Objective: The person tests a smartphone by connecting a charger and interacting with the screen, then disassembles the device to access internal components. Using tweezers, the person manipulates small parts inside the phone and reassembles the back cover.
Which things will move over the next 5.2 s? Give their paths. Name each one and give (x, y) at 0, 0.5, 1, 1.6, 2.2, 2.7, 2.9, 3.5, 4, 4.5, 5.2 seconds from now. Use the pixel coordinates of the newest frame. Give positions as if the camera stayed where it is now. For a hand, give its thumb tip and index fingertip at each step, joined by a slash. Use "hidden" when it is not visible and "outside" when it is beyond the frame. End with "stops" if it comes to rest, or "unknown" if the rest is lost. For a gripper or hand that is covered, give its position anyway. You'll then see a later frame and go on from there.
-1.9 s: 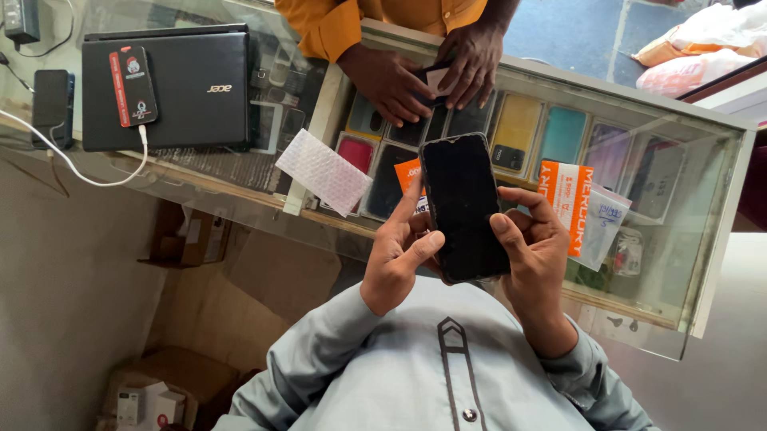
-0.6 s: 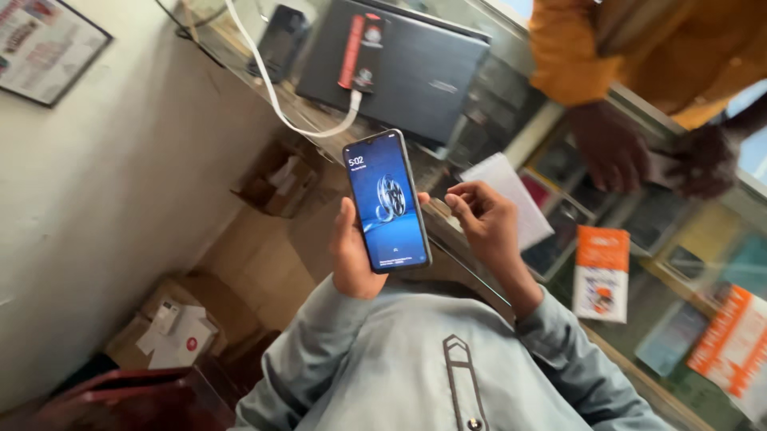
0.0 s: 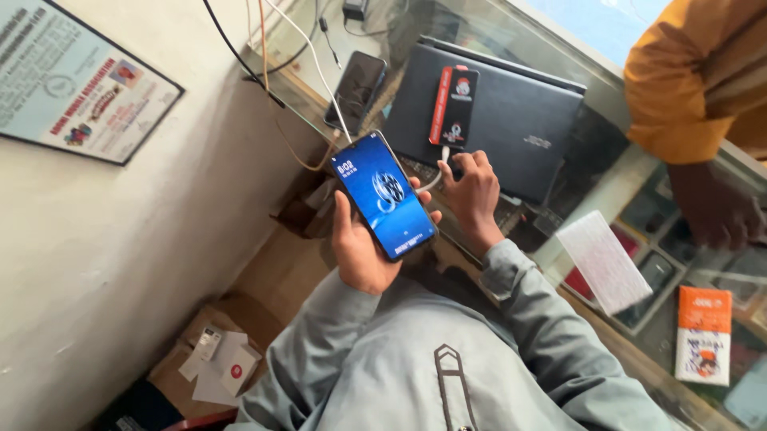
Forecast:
black smartphone with notched screen: (383, 196) (387, 172) (396, 124) (385, 93) (390, 62) (388, 62) (387, 53) (402, 56) (392, 78) (400, 86) (439, 115)
white charging cable: (339, 117) (324, 81) (320, 79) (322, 86) (304, 89) (313, 83) (316, 83) (318, 74) (308, 92) (311, 93) (334, 107)
left hand: (330, 193)/(394, 170) (348, 164)/(401, 154) (362, 99)/(421, 120) (351, 64)/(407, 79) (345, 31)/(418, 44) (345, 37)/(402, 40) (345, 33)/(409, 35) (356, 48)/(431, 45) (355, 69)/(406, 61) (369, 75)/(414, 69) (408, 107)/(452, 99)
right hand: (435, 152)/(451, 151) (436, 136)/(450, 143) (444, 127)/(450, 137) (444, 148)/(450, 152) (419, 130)/(411, 127) (425, 126)/(415, 124) (427, 132)/(417, 132) (474, 127)/(451, 127) (425, 197)/(431, 151) (421, 218)/(426, 138) (503, 214)/(508, 186)

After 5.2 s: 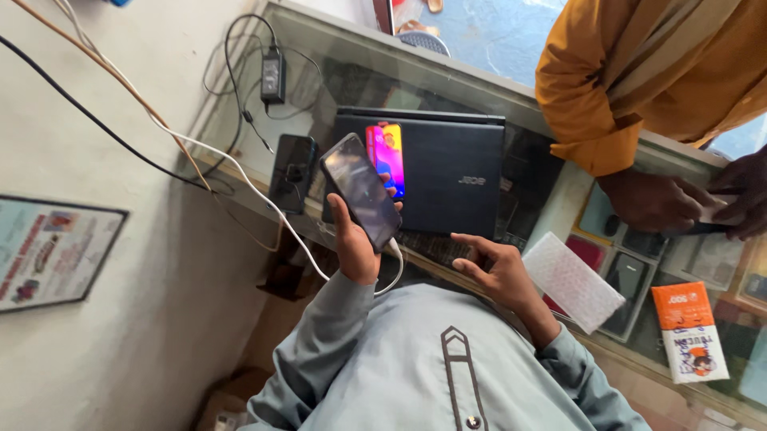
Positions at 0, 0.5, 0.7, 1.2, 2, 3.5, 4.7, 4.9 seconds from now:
black smartphone with notched screen: (361, 192) (416, 200) (427, 201) (453, 194) (453, 195) (447, 199) (454, 203) (453, 203)
white charging cable: (266, 200) (279, 195) (285, 195) (284, 186) (281, 186) (290, 193) stops
left hand: (326, 196)/(372, 171) (376, 195)/(426, 176) (386, 194)/(436, 175) (417, 183)/(465, 177) (417, 183)/(467, 181) (411, 186)/(462, 183) (416, 186)/(471, 186) (415, 188)/(471, 186)
right hand: (453, 263)/(452, 233) (477, 273)/(476, 267) (478, 272)/(478, 267) (492, 282)/(505, 223) (461, 271)/(473, 207) (453, 277)/(462, 213) (599, 218)/(504, 194) (563, 252)/(512, 196)

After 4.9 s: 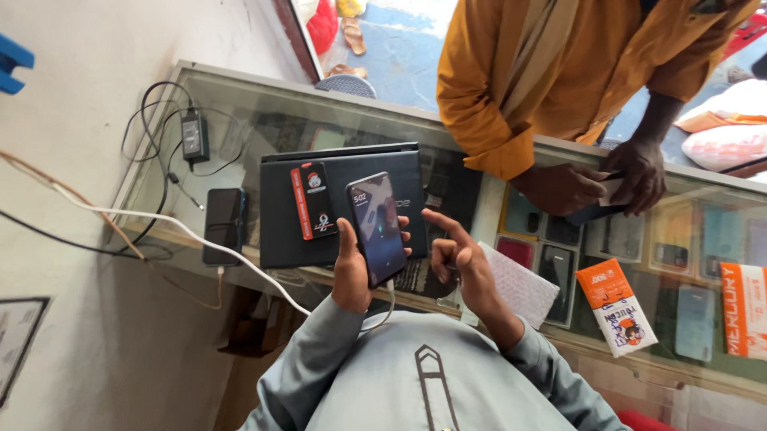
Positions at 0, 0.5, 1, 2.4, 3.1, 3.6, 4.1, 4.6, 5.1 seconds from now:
black smartphone with notched screen: (376, 229) (377, 225) (377, 229) (391, 221) stops
white charging cable: (216, 247) (207, 243) (202, 238) (199, 234) (196, 226) stops
left hand: (336, 221)/(392, 210) (332, 218)/(397, 211) (330, 222)/(398, 213) (375, 189)/(385, 216) (408, 221)/(374, 196) (410, 247)/(370, 196) (402, 263)/(388, 231) (411, 265)/(389, 222) (416, 274)/(384, 221)
right hand: (469, 255)/(427, 213) (404, 282)/(426, 209) (437, 266)/(496, 206) (410, 280)/(420, 232) (419, 282)/(431, 236) (413, 280)/(421, 234) (439, 276)/(452, 242) stops

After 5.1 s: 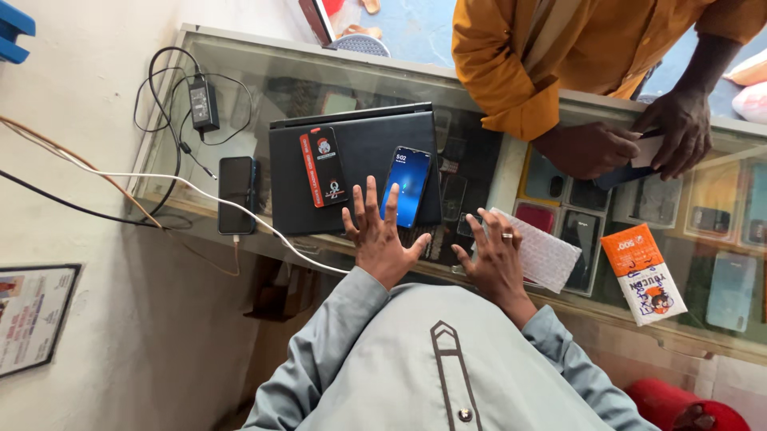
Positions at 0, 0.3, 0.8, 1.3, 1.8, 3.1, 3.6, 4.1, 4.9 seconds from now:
bubble wrap pouch: (532, 251) (532, 251) (532, 251) (532, 251) (532, 251) (524, 247) (514, 240) (498, 230) (500, 228)
left hand: (429, 241)/(394, 186) (435, 243)/(403, 193) (445, 254)/(421, 204) (430, 206)/(389, 156) (432, 189)/(395, 135) (438, 279)/(414, 210) (435, 275)/(395, 208) (440, 301)/(440, 256) (474, 386)/(487, 343)
right hand: (448, 244)/(466, 209) (447, 243)/(465, 207) (446, 243)/(467, 205) (447, 242)/(468, 204) (448, 241)/(469, 203) (454, 243)/(468, 208) (446, 245)/(466, 210) (442, 245)/(464, 214) (457, 258)/(474, 207)

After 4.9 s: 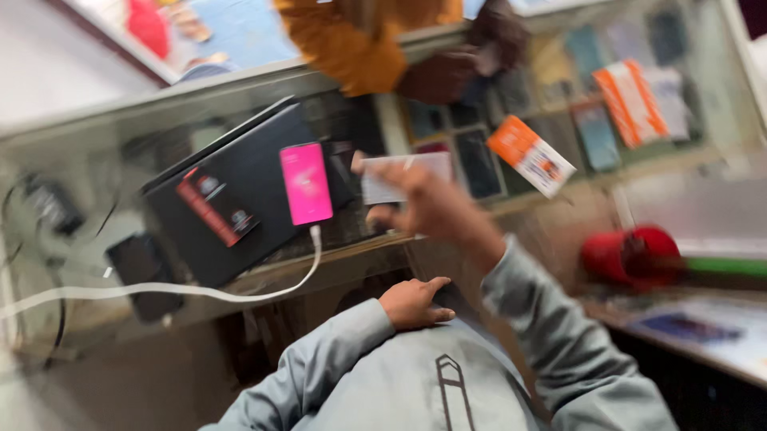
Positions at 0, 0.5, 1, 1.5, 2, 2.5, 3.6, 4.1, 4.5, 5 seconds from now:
left hand: (455, 318)/(448, 278) (533, 336)/(526, 309) outside outside outside outside outside outside outside outside
right hand: (379, 218)/(367, 166) (592, 338)/(600, 322) outside outside outside outside outside outside outside outside

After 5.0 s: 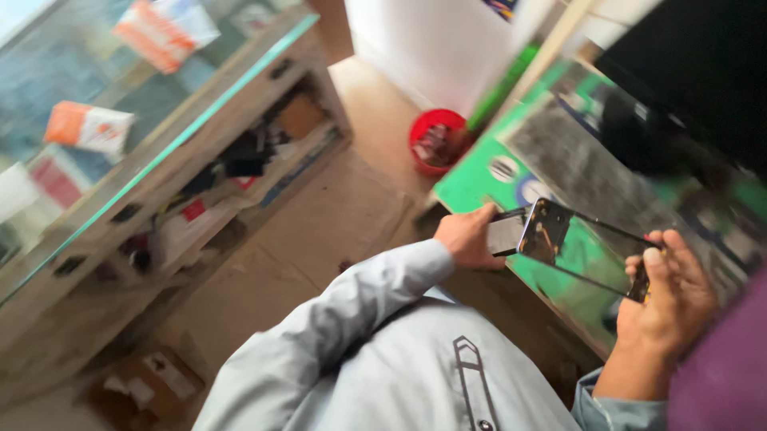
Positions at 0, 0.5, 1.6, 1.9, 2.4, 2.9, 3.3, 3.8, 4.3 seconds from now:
hollow black phone frame: (585, 250) (363, 172) (156, 50) (152, 50) (110, 70) (73, 113) (68, 116) (38, 97) (41, 91)
opened phone body with exposed battery and circuit board: (513, 233) (240, 199) (84, 140) (74, 124) (93, 131) outside stops
left hand: (506, 262)/(496, 218) (255, 214)/(233, 207) (55, 135)/(69, 142) (49, 116)/(56, 127) (81, 123)/(82, 152) outside/(3, 99) outside/(10, 100) outside outside
right hand: (650, 252)/(668, 234) (380, 145)/(382, 124) (121, 3)/outside (119, 8)/outside (75, 13)/outside (41, 59)/(33, 39) (34, 31)/(26, 22) outside outside

